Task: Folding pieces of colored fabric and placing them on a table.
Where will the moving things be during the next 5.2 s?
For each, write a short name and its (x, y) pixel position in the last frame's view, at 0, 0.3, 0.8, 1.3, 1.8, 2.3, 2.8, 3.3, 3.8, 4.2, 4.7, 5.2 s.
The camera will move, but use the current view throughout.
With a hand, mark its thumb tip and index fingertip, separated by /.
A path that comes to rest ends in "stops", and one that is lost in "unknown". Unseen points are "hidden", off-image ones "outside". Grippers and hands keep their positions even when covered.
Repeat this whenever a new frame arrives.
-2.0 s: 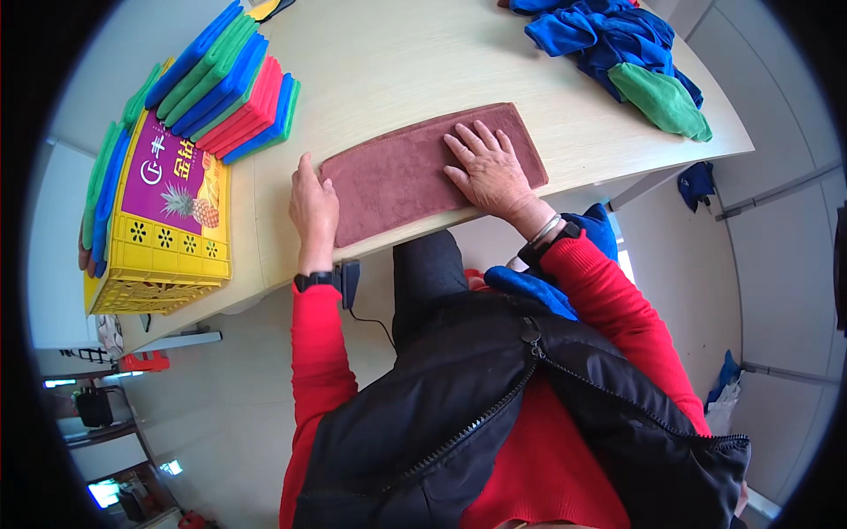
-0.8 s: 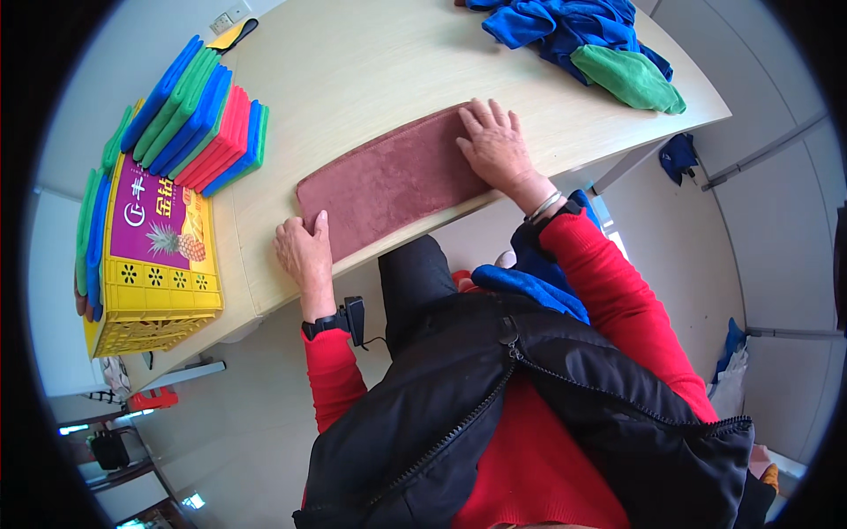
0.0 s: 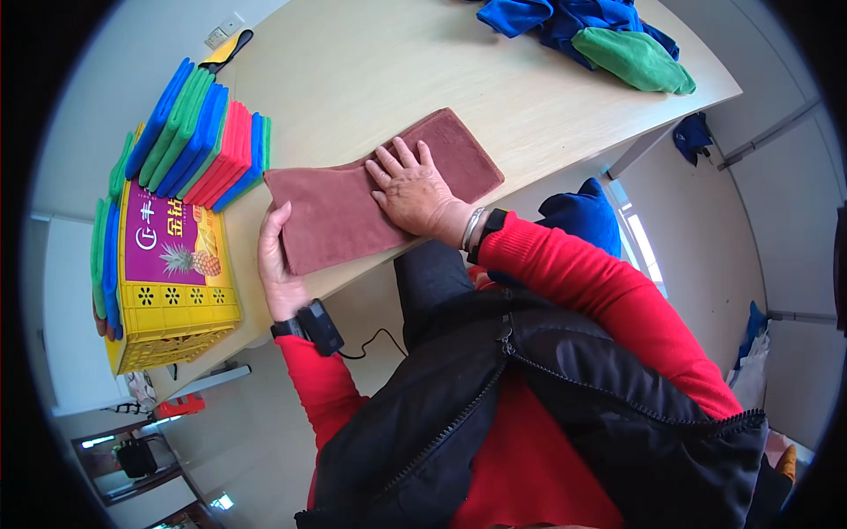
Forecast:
brown cloth: (377, 196) (409, 173) (429, 157) (432, 161) (435, 163) (436, 159) (430, 167) (425, 170) (418, 159) (425, 164) (420, 165) (417, 161)
left hand: (289, 202)/(300, 190) (346, 133)/(351, 130) (449, 131)/(437, 137) (462, 130)/(445, 131) (408, 183)/(407, 158) (432, 206)/(420, 163) (412, 190)/(399, 157) (374, 152)/(370, 152) (393, 167)/(377, 148) (420, 167)/(403, 137) (452, 144)/(444, 115) (435, 146)/(432, 119)
right hand: (377, 191)/(373, 158) (396, 210)/(387, 176) (434, 267)/(433, 246) (433, 262)/(423, 241) (434, 265)/(417, 224) (402, 215)/(399, 186) (442, 160)/(444, 126) (474, 178)/(468, 154) (399, 189)/(396, 152) (451, 159)/(452, 122) (479, 175)/(469, 159) (450, 212)/(426, 187)

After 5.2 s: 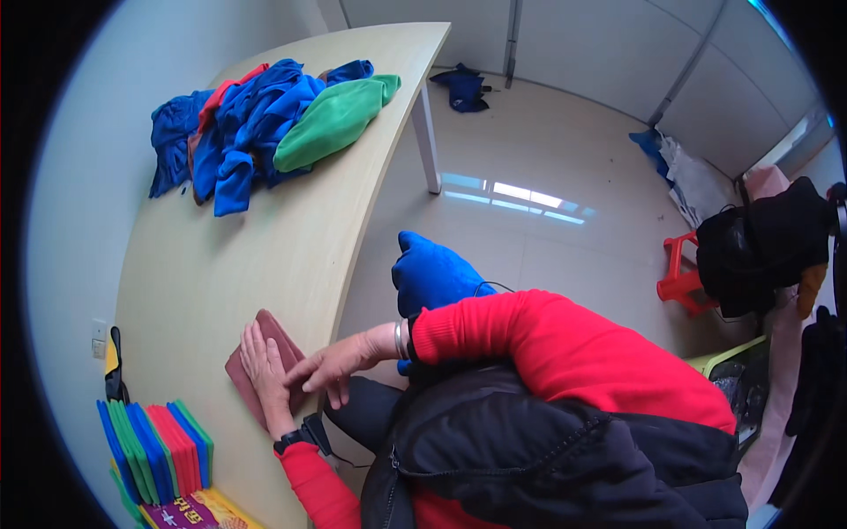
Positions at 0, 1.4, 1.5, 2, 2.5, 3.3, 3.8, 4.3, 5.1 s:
left hand: (272, 339)/(256, 319) (260, 377)/(242, 361) (262, 378)/(242, 362) (258, 398)/(243, 390) (263, 366)/(240, 358) (269, 372)/(245, 366) (255, 367)/(241, 357) outside outside
right hand: (306, 385)/(286, 377) (262, 387)/(248, 357) (264, 386)/(250, 356) (273, 389)/(255, 361) (273, 375)/(252, 347) (280, 349)/(259, 323) (277, 372)/(255, 348) (283, 344)/(264, 327) unknown

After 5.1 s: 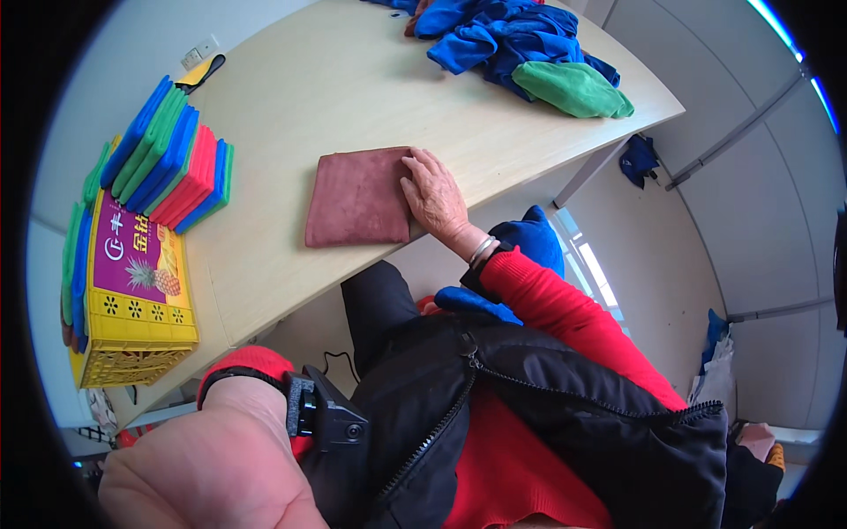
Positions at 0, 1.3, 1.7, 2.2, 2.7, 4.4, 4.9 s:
left hand: (229, 413)/(246, 404) (224, 461)/(233, 464) (313, 470)/(360, 467) outside unknown

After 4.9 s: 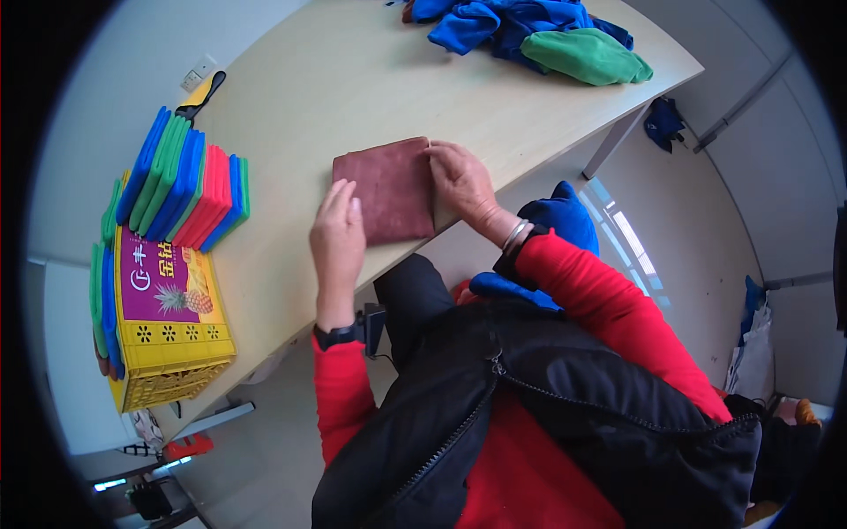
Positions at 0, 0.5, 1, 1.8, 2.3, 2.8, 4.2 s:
brown cloth: (386, 190) (386, 190) (374, 199) (293, 255) (244, 271) (242, 266) (236, 270)
left hand: (353, 198)/(350, 181) (385, 189)/(377, 162) (422, 198)/(393, 166) (314, 258)/(293, 237) (256, 274)/(241, 255) (246, 267)/(234, 248) (153, 138)/(157, 124)
right hand: (431, 167)/(431, 143) (384, 185)/(385, 152) (399, 173)/(395, 146) (426, 190)/(419, 163) (421, 192)/(415, 168) (423, 195)/(416, 171) (417, 205)/(405, 178)

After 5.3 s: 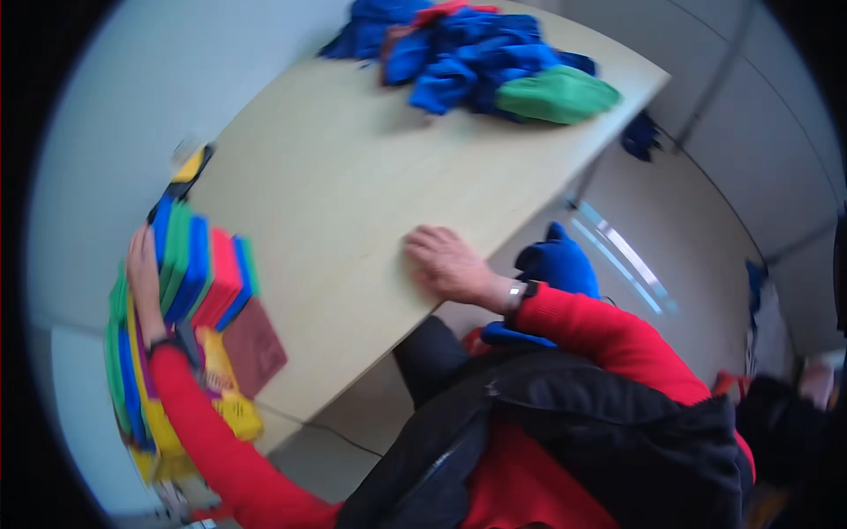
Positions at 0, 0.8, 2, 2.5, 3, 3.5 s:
green cloth: (559, 95) (587, 100) (410, 262) (429, 268) (415, 284) (424, 227)
left hand: (159, 237)/(158, 223) outside/(736, 481) (365, 219)/(355, 223) (406, 240)/(391, 227) (372, 225)/(362, 225) (361, 263)/(356, 260)
right hand: (427, 269)/(419, 250) (561, 105)/(564, 94) (415, 192)/(410, 180) (402, 221)/(400, 214) (397, 210)/(393, 200) (425, 97)/(417, 86)

